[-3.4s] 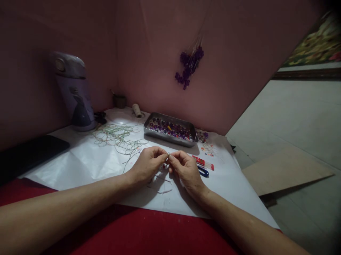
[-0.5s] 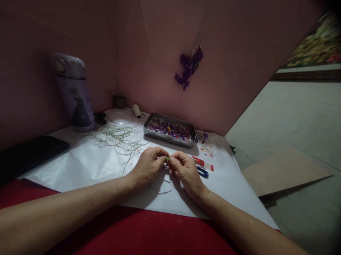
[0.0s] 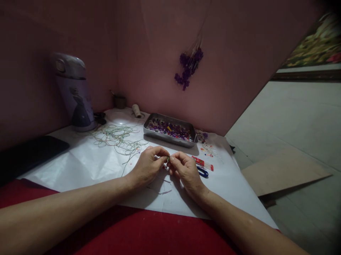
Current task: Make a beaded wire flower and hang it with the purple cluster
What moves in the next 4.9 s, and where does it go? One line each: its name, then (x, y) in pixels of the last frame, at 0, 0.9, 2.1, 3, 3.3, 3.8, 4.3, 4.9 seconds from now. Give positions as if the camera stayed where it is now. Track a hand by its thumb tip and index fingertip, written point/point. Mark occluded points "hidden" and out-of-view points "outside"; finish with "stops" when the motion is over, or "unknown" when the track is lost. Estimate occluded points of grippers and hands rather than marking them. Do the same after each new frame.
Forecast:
beaded wire flower: (167, 163) (167, 163) (167, 163) (170, 163) (164, 164) (163, 163) (162, 164) (162, 168)
left hand: (165, 157)/(169, 159) (165, 157)/(169, 159) (167, 157)/(169, 160) (171, 159)/(169, 163) (170, 155)/(167, 157) (166, 155)/(163, 156) stops
right hand: (169, 156)/(170, 163) (170, 156)/(171, 164) (170, 156)/(170, 162) (173, 154)/(172, 158) (168, 159)/(165, 161) (165, 160)/(165, 165) (165, 163)/(166, 167) (167, 169)/(169, 172)

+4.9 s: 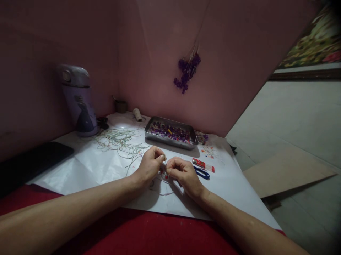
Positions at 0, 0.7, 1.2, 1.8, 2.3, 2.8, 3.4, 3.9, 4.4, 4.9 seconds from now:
beaded wire flower: (164, 171) (166, 170) (167, 168) (168, 168) (167, 168) (168, 169) (167, 170) (167, 169) (168, 170) (172, 168)
left hand: (167, 157)/(163, 157) (171, 157)/(168, 160) (169, 156)/(169, 158) (171, 159)/(170, 157) (171, 158)/(169, 159) (172, 159)/(169, 161) (173, 161)/(170, 161) (170, 157)/(168, 157) (162, 156)/(163, 154) (159, 166)/(166, 164)
right hand: (169, 171)/(171, 174) (166, 161)/(166, 164) (168, 161)/(170, 167) (169, 160)/(170, 167) (169, 160)/(170, 166) (170, 159)/(172, 162) (169, 160)/(172, 164) (171, 158)/(172, 158) (178, 155)/(180, 153) (182, 153)/(184, 151)

